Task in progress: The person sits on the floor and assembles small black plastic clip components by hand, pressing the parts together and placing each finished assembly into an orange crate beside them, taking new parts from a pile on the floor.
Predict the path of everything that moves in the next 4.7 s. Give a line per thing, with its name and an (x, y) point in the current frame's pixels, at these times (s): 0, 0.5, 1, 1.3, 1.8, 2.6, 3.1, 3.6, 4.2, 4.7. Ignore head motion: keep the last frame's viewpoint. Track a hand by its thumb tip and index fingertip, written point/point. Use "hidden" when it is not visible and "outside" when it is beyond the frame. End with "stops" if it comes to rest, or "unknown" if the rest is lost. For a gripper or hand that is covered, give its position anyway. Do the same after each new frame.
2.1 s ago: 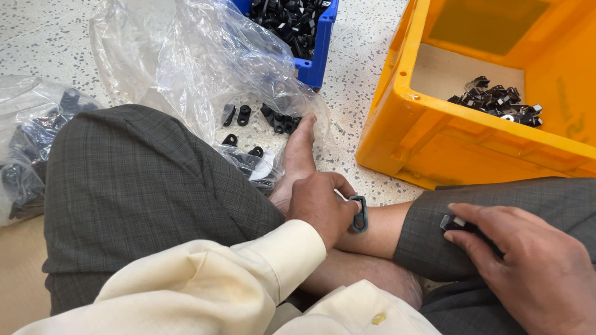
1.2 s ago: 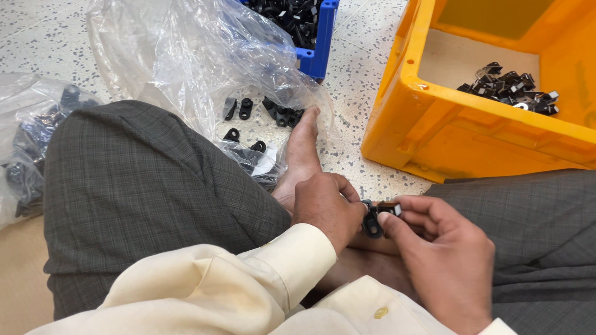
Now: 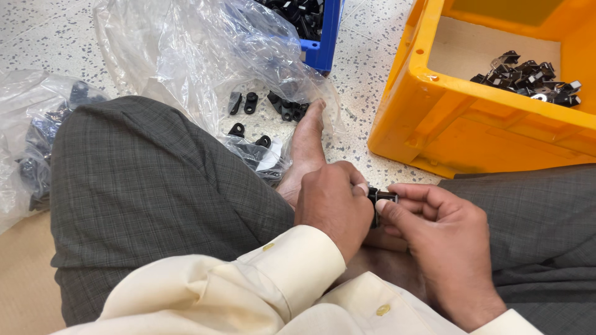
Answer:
black oval plastic base: (372, 207) (365, 212) (364, 196) (360, 204) (353, 204) (366, 216) (369, 201) (362, 193) (361, 183) (382, 188)
black and silver metal clip: (386, 197) (374, 213) (371, 197) (365, 207) (363, 204) (371, 209) (369, 195) (360, 190) (358, 183) (383, 187)
left hand: (361, 189)/(361, 190) (358, 205)/(363, 200) (363, 214)/(356, 176) (352, 224)/(352, 199) (359, 227)/(354, 195) (366, 224)/(365, 193) (369, 212)/(365, 180) (371, 202)/(357, 176) (372, 191)/(343, 175) (370, 178)/(372, 184)
right hand: (385, 206)/(387, 191) (370, 219)/(374, 206) (386, 205)/(384, 201) (383, 207)/(380, 204) (370, 206)/(373, 197) (390, 209)/(381, 214) (389, 218)/(388, 212) (384, 213)/(385, 207) (388, 206)/(389, 195) (410, 188)/(399, 194)

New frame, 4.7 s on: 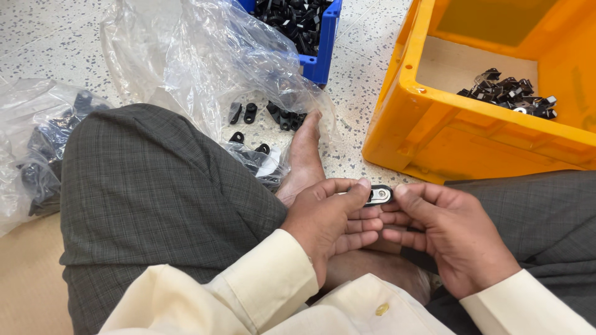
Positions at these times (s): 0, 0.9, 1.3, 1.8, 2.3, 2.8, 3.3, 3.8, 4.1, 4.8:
black oval plastic base: (376, 195) (385, 189) (371, 173) (372, 180) (370, 191) (360, 152) hidden hidden hidden hidden
black and silver metal clip: (377, 195) (385, 188) (372, 170) (375, 177) (370, 188) (362, 149) hidden hidden hidden hidden
black oval plastic base: hidden hidden hidden hidden hidden hidden hidden (285, 119) (342, 196) (344, 204)
black and silver metal clip: hidden hidden hidden hidden hidden hidden hidden (472, 45) (464, 182) (464, 206)
left hand: (364, 185)/(366, 192) (374, 189)/(371, 196) (368, 177)/(361, 182) (372, 183)/(362, 185) (358, 180)/(365, 196) (311, 164)/(310, 163) (244, 149)/(243, 135) (284, 138)/(281, 116) (326, 205)/(343, 183) (319, 191)/(307, 115)
right hand: (402, 196)/(392, 202) (395, 196)/(388, 200) (392, 192)/(387, 188) (386, 196)/(383, 195) (390, 188)/(380, 185) (390, 133)/(387, 134) (326, 103)/(284, 122) (326, 112)/(287, 119) (472, 172)/(463, 152) (465, 213)/(468, 194)

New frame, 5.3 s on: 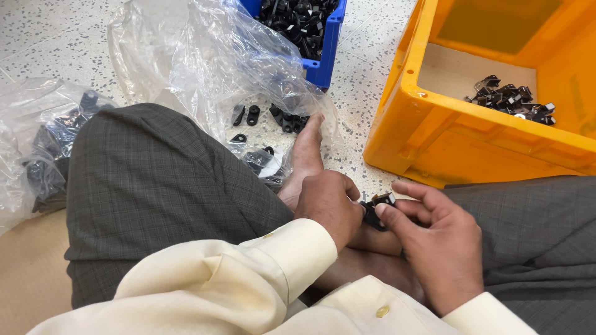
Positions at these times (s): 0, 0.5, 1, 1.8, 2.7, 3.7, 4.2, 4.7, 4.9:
black oval plastic base: (370, 216) (367, 214) (369, 212) (361, 216) (361, 222) (362, 210) (360, 217) (358, 225) (354, 224)
black and silver metal clip: (383, 201) (374, 215) (378, 202) (369, 204) (362, 206) (363, 203) (360, 211) (360, 216) (357, 215)
left hand: (356, 206)/(356, 199) (358, 199)/(357, 199) (361, 202)/(367, 192) (358, 215)/(348, 201) (347, 226)/(345, 198) (364, 221)/(361, 190) (360, 227)/(358, 192) (357, 229)/(357, 201) (353, 232)/(354, 202)
right hand: (384, 211)/(393, 190) (372, 223)/(377, 201) (373, 211)/(384, 197) (368, 211)/(374, 194) (363, 209)/(368, 198) (380, 202)/(379, 210) (375, 207)/(371, 219) (373, 214)/(362, 231) (375, 213)/(364, 225)

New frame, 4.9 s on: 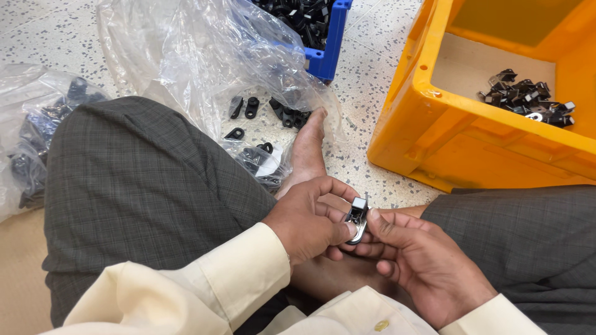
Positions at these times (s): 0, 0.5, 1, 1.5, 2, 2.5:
black oval plastic base: (355, 223) (355, 231) (349, 235) (347, 243) (355, 237) (351, 241)
black and silver metal clip: (358, 214) (358, 223) (351, 228) (349, 239) (357, 234) (358, 239)
left hand: (353, 232)/(355, 200) (349, 241)/(354, 205) (341, 245)/(341, 207) (338, 248)/(326, 226) (350, 246)/(346, 214) (342, 251)/(356, 220)
right hand: (376, 213)/(365, 225) (376, 222)/(368, 232) (373, 224)/(362, 239) (369, 224)/(363, 240) (370, 239)/(372, 242) (380, 235)/(372, 233)

